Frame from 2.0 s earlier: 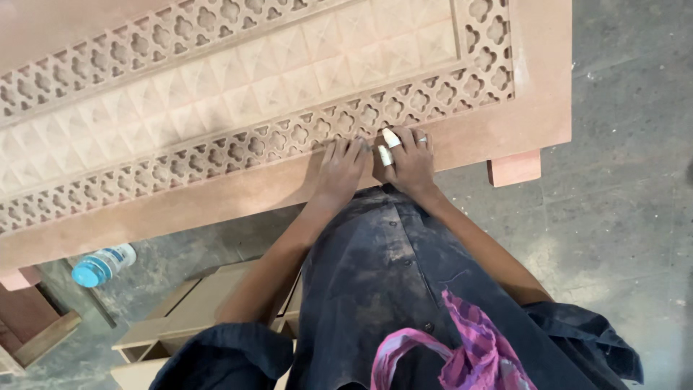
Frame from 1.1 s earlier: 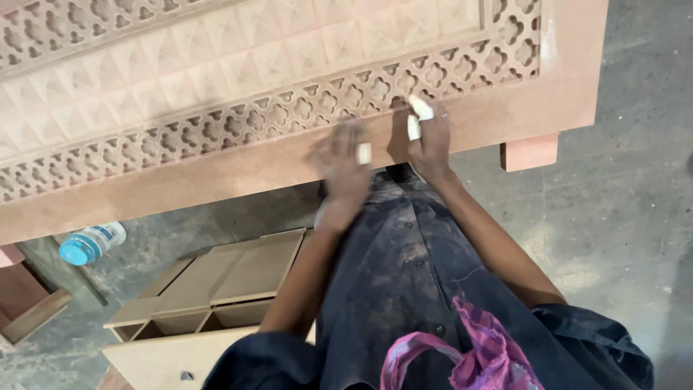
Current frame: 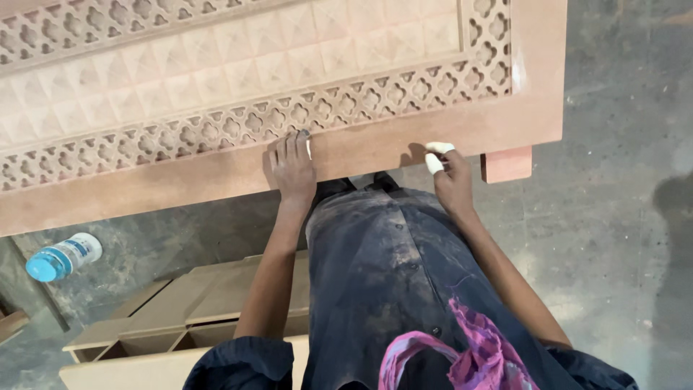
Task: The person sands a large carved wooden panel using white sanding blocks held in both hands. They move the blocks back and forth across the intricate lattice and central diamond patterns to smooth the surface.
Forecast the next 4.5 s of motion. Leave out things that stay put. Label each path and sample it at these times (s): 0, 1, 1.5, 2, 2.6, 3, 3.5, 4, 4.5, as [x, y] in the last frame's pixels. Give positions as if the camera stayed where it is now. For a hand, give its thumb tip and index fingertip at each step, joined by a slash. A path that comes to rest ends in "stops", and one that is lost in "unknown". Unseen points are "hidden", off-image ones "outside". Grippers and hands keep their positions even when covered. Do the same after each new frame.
small folded gray sandpaper piece: [302, 135] [358, 95] [389, 72] [375, 71] hidden hidden hidden hidden hidden
left hand: [305, 149]/[301, 132] [323, 131]/[324, 117] [316, 129]/[315, 114] [318, 123]/[313, 111] [332, 120]/[320, 106] [331, 126]/[323, 114] [333, 127]/[323, 115] [325, 133]/[319, 124] [321, 135]/[317, 122]
right hand: [429, 158]/[427, 148] [389, 127]/[381, 110] [380, 77]/[385, 72] [383, 89]/[375, 70] [392, 81]/[390, 76] [384, 91]/[378, 80] [367, 100]/[358, 89] [393, 91]/[393, 87] [388, 96]/[381, 101]

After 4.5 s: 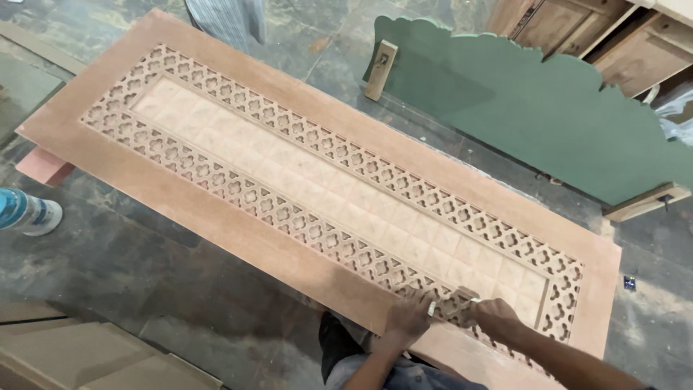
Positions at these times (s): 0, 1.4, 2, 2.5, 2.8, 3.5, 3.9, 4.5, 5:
small folded gray sandpaper piece: hidden [469, 296] hidden hidden hidden hidden hidden hidden [590, 346]
left hand: [427, 311]/[431, 300] [425, 306]/[425, 292] [428, 302]/[427, 294] [428, 299]/[428, 290] [429, 299]/[428, 289] [431, 285]/[429, 272] [440, 282]/[430, 266] [502, 346]/[478, 328] [524, 352]/[494, 342]
right hand: [478, 318]/[467, 317] [471, 303]/[473, 302] [439, 295]/[446, 297] [435, 305]/[440, 303] [436, 294]/[441, 288] [429, 292]/[435, 285] [448, 283]/[444, 287] [581, 374]/[572, 363] [588, 355]/[579, 347]

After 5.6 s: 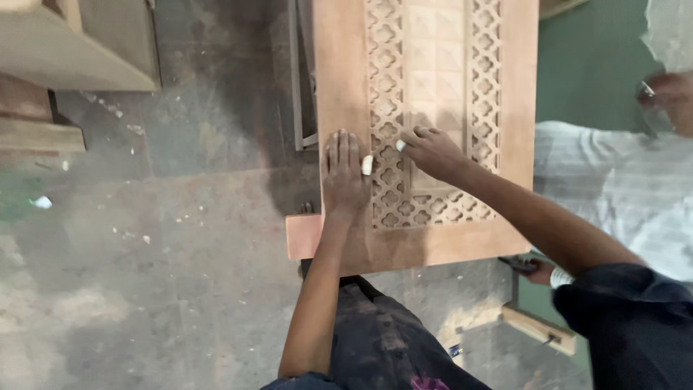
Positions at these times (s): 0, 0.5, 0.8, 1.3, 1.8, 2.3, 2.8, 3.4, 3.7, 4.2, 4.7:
small folded gray sandpaper piece: hidden hidden hidden [406, 110] [412, 126] [409, 127] [407, 92] [409, 100] [407, 103] [420, 56] [404, 64]
right hand: [417, 156]/[404, 150] [421, 154]/[411, 151] [422, 150]/[409, 146] [420, 113]/[409, 114] [434, 128]/[416, 126] [424, 121]/[412, 121] [424, 90]/[413, 89] [427, 102]/[412, 101] [429, 98]/[410, 100] [427, 59]/[421, 61] [416, 70]/[403, 67]

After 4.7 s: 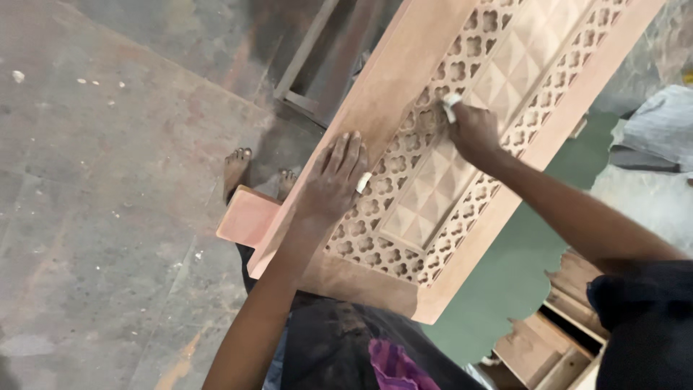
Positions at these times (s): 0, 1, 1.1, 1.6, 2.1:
small folded gray sandpaper piece: [446, 105] [490, 66] [484, 57] [484, 50] [480, 44]
right hand: [453, 119]/[444, 107] [496, 77]/[488, 70] [495, 74]/[484, 60] [485, 63]/[479, 52] [489, 45]/[474, 50]

